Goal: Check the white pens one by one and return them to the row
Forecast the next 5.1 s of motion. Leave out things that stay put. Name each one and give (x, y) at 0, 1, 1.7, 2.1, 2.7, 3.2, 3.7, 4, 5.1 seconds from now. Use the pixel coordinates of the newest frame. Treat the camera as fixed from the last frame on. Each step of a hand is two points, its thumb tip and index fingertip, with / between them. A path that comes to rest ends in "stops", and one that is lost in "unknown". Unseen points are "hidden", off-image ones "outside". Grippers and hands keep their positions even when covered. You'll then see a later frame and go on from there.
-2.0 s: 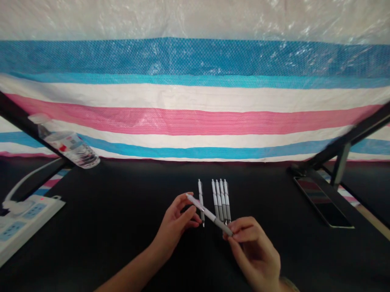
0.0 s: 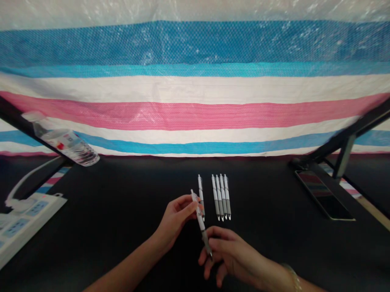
white pen with gray grip: (200, 222) (200, 224) (200, 225) (200, 224) (192, 212) (200, 221) stops
left hand: (200, 203)/(201, 201) (199, 202)/(200, 200) (199, 202)/(200, 200) (199, 202)/(200, 200) (182, 185)/(182, 183) (197, 202)/(196, 200) (195, 205)/(196, 205) (194, 203)/(194, 203) (194, 202)/(194, 202)
right hand: (207, 244)/(205, 244) (205, 248)/(199, 251) (206, 250)/(205, 251) (205, 263)/(207, 254) (205, 269)/(209, 256) (206, 259)/(211, 252) (208, 240)/(206, 257) (207, 248)/(207, 248) (204, 254)/(208, 252)

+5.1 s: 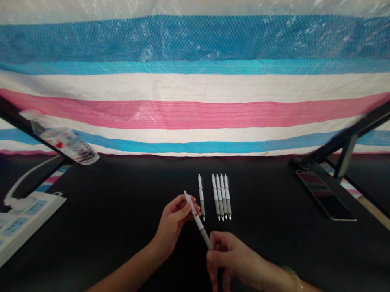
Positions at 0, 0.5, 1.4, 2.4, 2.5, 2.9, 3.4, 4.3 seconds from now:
white pen with gray grip: (199, 222) (200, 223) (198, 222) (193, 203) (194, 199) (199, 198) stops
left hand: (195, 202)/(195, 201) (197, 203)/(196, 205) (200, 201)/(193, 191) (194, 185)/(188, 175) (197, 183)/(192, 173) (197, 192)/(195, 178) (206, 222)/(211, 205) (206, 221)/(201, 205)
right hand: (205, 254)/(208, 252) (209, 244)/(208, 265) (210, 254)/(195, 248) (211, 259)/(196, 254) (211, 260)/(196, 257) (216, 255)/(205, 245) (216, 223)/(211, 223) (217, 230)/(210, 230)

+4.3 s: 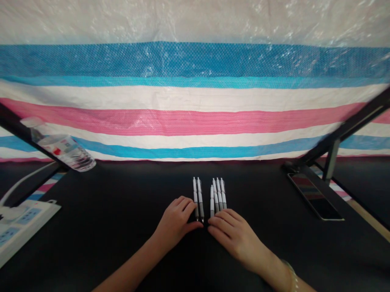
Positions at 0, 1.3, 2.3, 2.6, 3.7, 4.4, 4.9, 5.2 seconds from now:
white pen with gray grip: (212, 205) (199, 227) (198, 224) (198, 225) (197, 228) (189, 217) (199, 229) (200, 230)
left hand: (203, 225)/(198, 210) (195, 204)/(197, 206) (193, 201)/(194, 204) (192, 201)/(195, 203) (192, 201)/(194, 204) (179, 190)/(180, 191) (197, 206)/(193, 211) (198, 209)/(195, 213)
right hand: (213, 232)/(206, 233) (207, 244)/(202, 266) (207, 254)/(206, 250) (207, 248)/(204, 247) (205, 256)/(203, 256) (207, 268)/(208, 255) (205, 261)/(210, 249) (205, 258)/(210, 248)

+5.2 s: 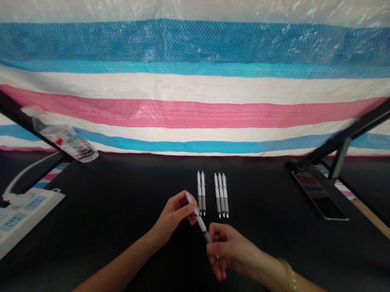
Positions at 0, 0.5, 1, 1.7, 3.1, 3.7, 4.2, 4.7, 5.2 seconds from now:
white pen with gray grip: (201, 223) (200, 223) (198, 219) (198, 218) (196, 216) (195, 214) (195, 214) (195, 194) (197, 194)
left hand: (200, 203)/(196, 207) (197, 204)/(195, 206) (193, 199)/(192, 202) (192, 197)/(190, 199) (198, 200)/(192, 185) (197, 198)/(189, 181) (197, 196)/(191, 184) (198, 182)/(195, 169) (194, 201)/(190, 183)
right hand: (205, 250)/(210, 241) (208, 232)/(207, 244) (207, 234)/(205, 246) (206, 235)/(207, 246) (207, 250)/(202, 247) (208, 250)/(201, 245) (208, 251)/(200, 246) (208, 254)/(198, 251) (223, 223)/(209, 209)

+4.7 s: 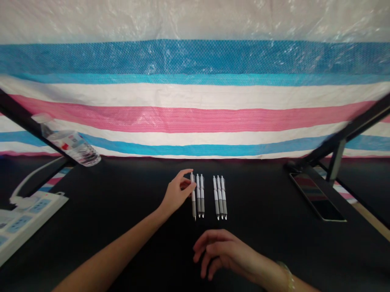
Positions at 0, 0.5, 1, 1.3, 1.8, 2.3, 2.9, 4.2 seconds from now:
white pen with gray grip: (216, 197) (216, 197) (215, 200) (230, 214) (205, 228) (194, 223) (196, 226) (198, 225)
left hand: (196, 185)/(193, 172) (193, 203)/(189, 186) (187, 212)/(187, 205) (189, 213)/(191, 221) (188, 216)/(191, 234) (181, 207)/(187, 217) (190, 209)/(194, 220) (195, 208)/(197, 220)
right hand: (206, 255)/(196, 252) (221, 224)/(207, 211) (213, 224)/(210, 226) (240, 214)/(245, 214) (226, 240)/(233, 246) (208, 231)/(198, 261) (200, 245)/(207, 270) (202, 241)/(200, 263)

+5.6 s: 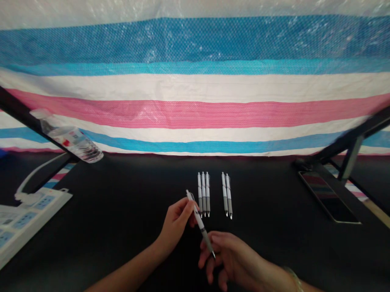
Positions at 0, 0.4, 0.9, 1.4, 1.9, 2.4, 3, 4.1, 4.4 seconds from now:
white pen with gray grip: (200, 222) (200, 223) (199, 223) (192, 214) (193, 215) (199, 224) (200, 228) (198, 222) (199, 222)
left hand: (196, 200)/(198, 213) (196, 200)/(198, 212) (194, 198)/(197, 211) (180, 188)/(185, 197) (183, 191)/(188, 201) (196, 204)/(196, 214) (194, 206)/(198, 216) (191, 202)/(195, 211) (193, 203)/(197, 210)
right hand: (209, 241)/(204, 249) (211, 235)/(203, 256) (208, 256)/(209, 251) (209, 262)/(211, 253) (210, 261)/(211, 251) (208, 253)/(213, 246) (211, 237)/(205, 259) (210, 235)/(208, 255) (208, 242)/(209, 259)

